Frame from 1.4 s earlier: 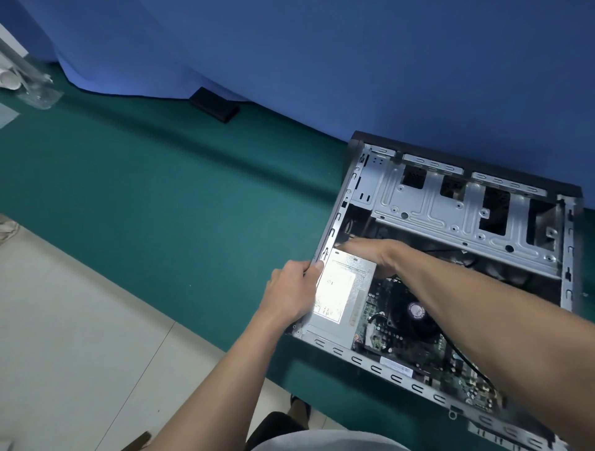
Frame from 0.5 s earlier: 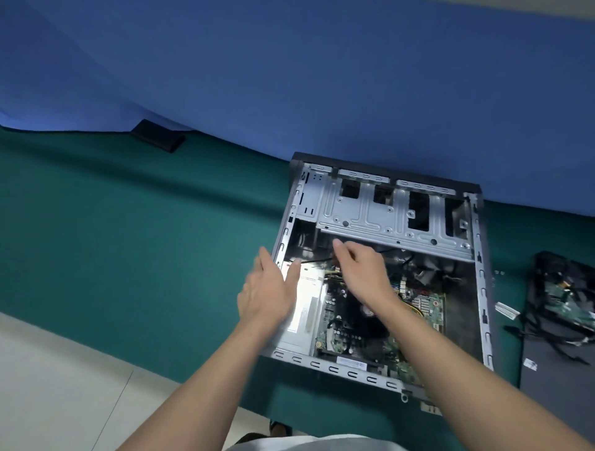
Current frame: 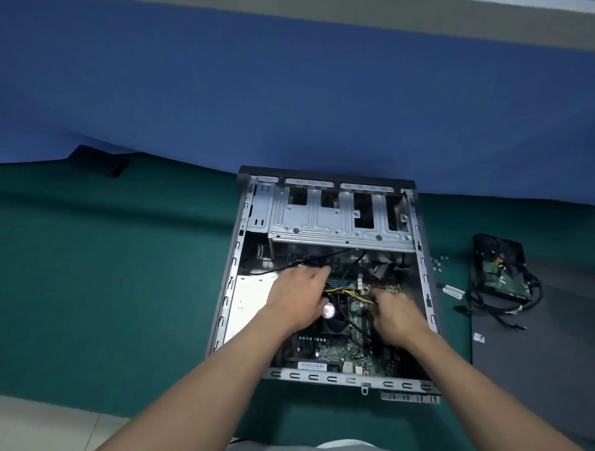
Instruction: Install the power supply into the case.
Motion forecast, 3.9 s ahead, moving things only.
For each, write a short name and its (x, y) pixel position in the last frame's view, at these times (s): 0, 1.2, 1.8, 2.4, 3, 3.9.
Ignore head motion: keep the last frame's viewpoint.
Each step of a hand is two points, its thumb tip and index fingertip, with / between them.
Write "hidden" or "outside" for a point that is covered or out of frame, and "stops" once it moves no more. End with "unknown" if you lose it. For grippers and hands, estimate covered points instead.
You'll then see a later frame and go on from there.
yellow and black power cable with white plug: (342, 291) (296, 280) (296, 278) (295, 276) stops
multicolored power cable bundle: (366, 298) (321, 265) stops
left hand: (328, 295)/(326, 269) (290, 272)/(282, 281) (285, 274)/(279, 284) stops
right hand: (383, 316)/(373, 298) (353, 258)/(351, 255) (356, 262)/(346, 248) (356, 251)/(353, 254) (352, 258)/(345, 249) (356, 262)/(355, 268)

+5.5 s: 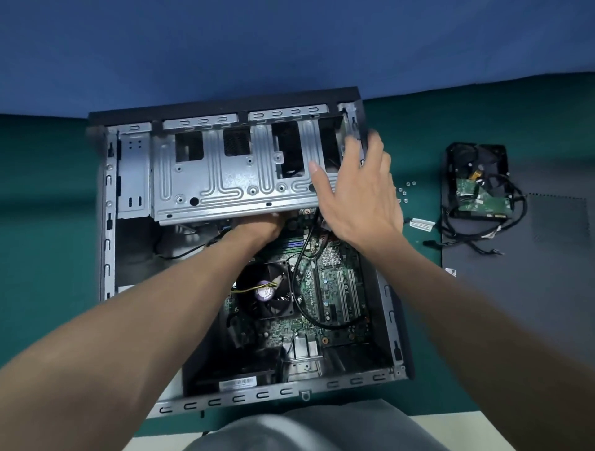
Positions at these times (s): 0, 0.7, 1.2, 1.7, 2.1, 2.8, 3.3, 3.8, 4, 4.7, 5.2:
yellow and black power cable with white plug: (253, 288) (253, 288) (253, 288) (236, 281) (226, 299) (220, 291) (236, 273) (221, 302) (213, 292) stops
multicolored power cable bundle: hidden hidden (245, 238) (232, 254) stops
right hand: (318, 160)/(351, 137) (313, 162)/(347, 137) (285, 270)/(275, 256) (280, 281)/(266, 284) (238, 319)/(224, 325) (228, 306)/(222, 309) (237, 284)/(229, 283) (229, 310)/(224, 315) (230, 324)/(227, 336) (230, 315)/(239, 333) (235, 325)/(242, 335)

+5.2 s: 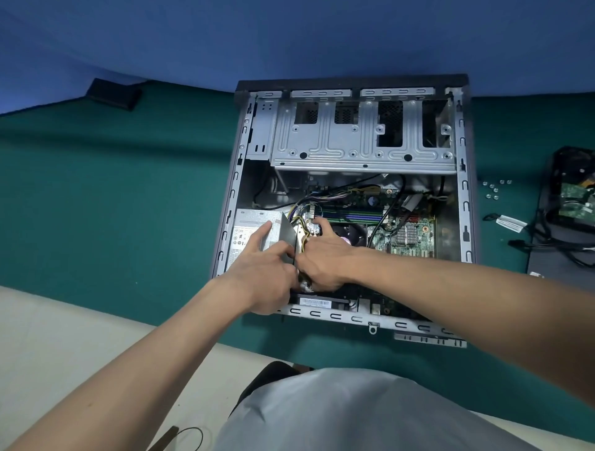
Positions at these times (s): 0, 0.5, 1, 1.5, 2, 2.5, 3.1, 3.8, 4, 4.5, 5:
silver power supply unit: (247, 240) (247, 240) (247, 240) (247, 240) (247, 240) (247, 240) (247, 240) (247, 240) (249, 249) (268, 258) (258, 255)
yellow and black power cable with white plug: (303, 234) (302, 233) (302, 230) (303, 230) (303, 229) (302, 232) (303, 256) (307, 250) stops
left hand: (280, 276)/(295, 281) (281, 277)/(296, 280) (284, 277)/(300, 277) (281, 277)/(302, 276) (279, 276)/(302, 277) (282, 278)/(303, 279) (245, 208)/(248, 194) (235, 195)/(230, 215) stops
right hand: (312, 264)/(317, 272) (313, 264)/(319, 269) (314, 263)/(316, 269) (317, 260)/(318, 270) (312, 265)/(315, 272) (308, 268)/(317, 276) (302, 240)/(291, 248) (265, 199)/(270, 217) (252, 211)/(258, 215) (247, 216)/(258, 221) (248, 201)/(272, 214)

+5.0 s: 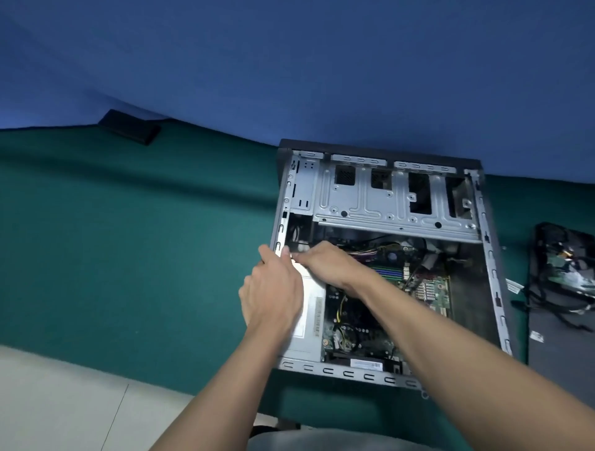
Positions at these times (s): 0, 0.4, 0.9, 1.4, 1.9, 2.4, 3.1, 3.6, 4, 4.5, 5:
yellow-handled screwdriver: (490, 310) (490, 310) (490, 310) (490, 310) (490, 310) (490, 310) (489, 306) (580, 274) (576, 333) (382, 399) (293, 382)
small silver screw: hidden hidden hidden hidden (491, 248) (517, 239) (514, 248) (543, 256) (515, 302) (341, 371) hidden
left hand: (281, 247)/(275, 264) (319, 262)/(292, 232) (398, 280)/(400, 238) (512, 243)/(495, 210) (503, 245)/(501, 214) (516, 240)/(507, 237) (513, 245)/(504, 248) (546, 249)/(533, 249) (515, 301)/(507, 290) (336, 373)/(345, 368) (269, 366)/(280, 386)
right hand: (288, 252)/(317, 268) (341, 269)/(337, 284) (496, 295)/(499, 275) (531, 298)/(514, 291) (503, 259)/(493, 259) (511, 238)/(512, 235) (496, 298)/(494, 295) (549, 264)/(552, 269) (523, 306)/(519, 305) (345, 371)/(342, 370) (287, 371)/(282, 354)

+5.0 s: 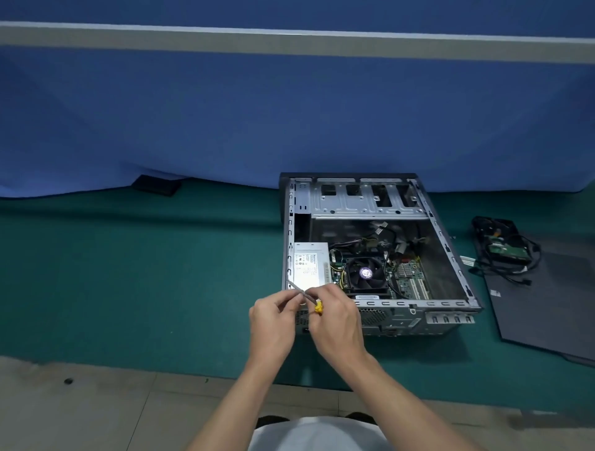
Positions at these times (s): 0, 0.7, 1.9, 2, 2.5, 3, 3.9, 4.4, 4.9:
yellow-handled screwdriver: (316, 304) (300, 326) (300, 324) (299, 323) (311, 343) (309, 352) (294, 366) (297, 355) (296, 359)
left hand: (297, 297)/(309, 296) (291, 320)/(299, 319) (294, 319)/(300, 313) (293, 322)/(300, 315) (297, 318)/(300, 318) (298, 321)/(301, 319) (297, 315)/(302, 318) (300, 316)/(301, 318) (303, 314)/(304, 318)
right hand: (311, 301)/(305, 291) (298, 329)/(298, 317) (301, 329)/(299, 318) (297, 331)/(298, 321) (301, 343)/(294, 345) (301, 352)/(293, 355) (284, 352)/(281, 359) (297, 350)/(286, 357) (292, 345)/(283, 358)

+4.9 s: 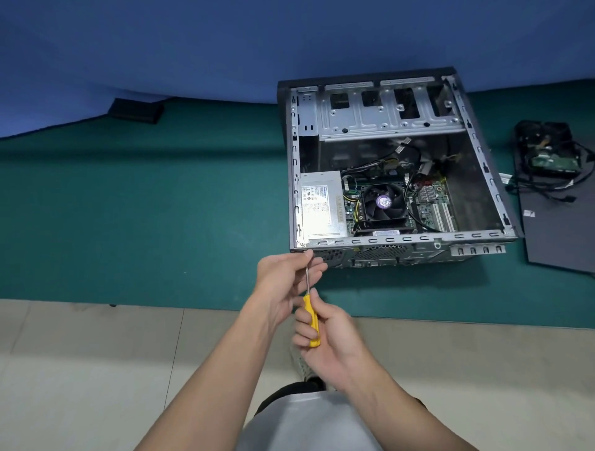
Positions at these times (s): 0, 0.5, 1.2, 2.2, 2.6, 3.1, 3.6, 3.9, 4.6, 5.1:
yellow-handled screwdriver: (309, 301) (304, 301) (312, 304) (316, 297) (310, 297) (310, 287) (310, 295) (308, 294) (305, 275) (307, 277)
left hand: (314, 254)/(315, 258) (313, 257)/(317, 260) (318, 259)/(313, 260) (315, 261)/(311, 260) (313, 261)/(310, 259) (295, 209)/(286, 225) (312, 198)/(295, 200) (310, 197)/(289, 199) (311, 198)/(285, 198) (311, 198)/(291, 201)
right hand: (304, 289)/(296, 303) (300, 287)/(288, 303) (305, 295)/(298, 304) (307, 292)/(305, 315) (308, 283)/(298, 301) (313, 286)/(303, 307) (307, 283)/(307, 306) (296, 280)/(300, 301) (300, 275)/(293, 300) (306, 279)/(296, 298)

